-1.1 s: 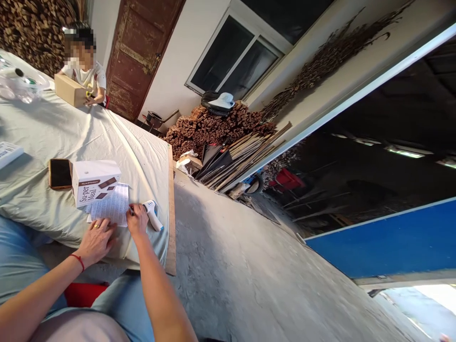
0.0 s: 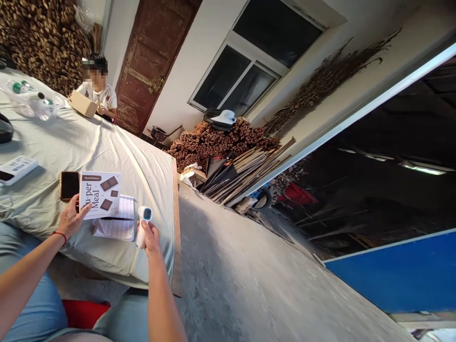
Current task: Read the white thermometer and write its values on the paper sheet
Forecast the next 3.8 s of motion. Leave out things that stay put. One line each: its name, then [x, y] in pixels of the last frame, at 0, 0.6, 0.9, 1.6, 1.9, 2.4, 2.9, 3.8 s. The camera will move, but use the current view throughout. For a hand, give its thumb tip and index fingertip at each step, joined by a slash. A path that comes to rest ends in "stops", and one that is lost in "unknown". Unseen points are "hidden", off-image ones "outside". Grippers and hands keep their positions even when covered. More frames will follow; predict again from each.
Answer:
black pen: [117, 219] [117, 219] [117, 219] [117, 219] [117, 219] [123, 220] [163, 242] [157, 241]
white infrared thermometer: [143, 224] [108, 223] [107, 223] [131, 225] [153, 226] [157, 230] stops
left hand: [90, 204]/[84, 197] [90, 204]/[86, 198] [90, 204]/[86, 198] [92, 210]/[79, 191] [90, 212]/[75, 194] [123, 249]/[127, 239] [126, 253]/[131, 241] [125, 252]/[130, 242]
right hand: [141, 221]/[138, 224] [106, 220]/[105, 224] [106, 220]/[104, 224] [128, 224]/[127, 221] [152, 231]/[155, 226] [127, 222]/[125, 219] [139, 235]/[138, 235] [134, 236]/[132, 238]

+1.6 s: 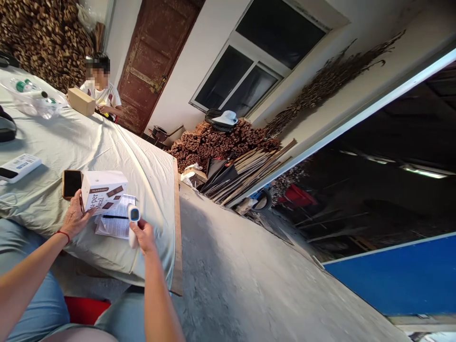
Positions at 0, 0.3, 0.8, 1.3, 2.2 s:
black pen: [115, 217] [115, 217] [127, 218] [168, 240] [162, 239]
white infrared thermometer: [133, 223] [154, 225] [158, 229] stops
left hand: [94, 208]/[82, 190] [92, 210]/[78, 192] [124, 248]/[128, 237] [128, 251]/[132, 239] [127, 250]/[131, 240]
right hand: [130, 223]/[129, 219] [153, 230]/[155, 225] [129, 221]/[126, 218] [140, 233]/[139, 234] [135, 234]/[133, 236]

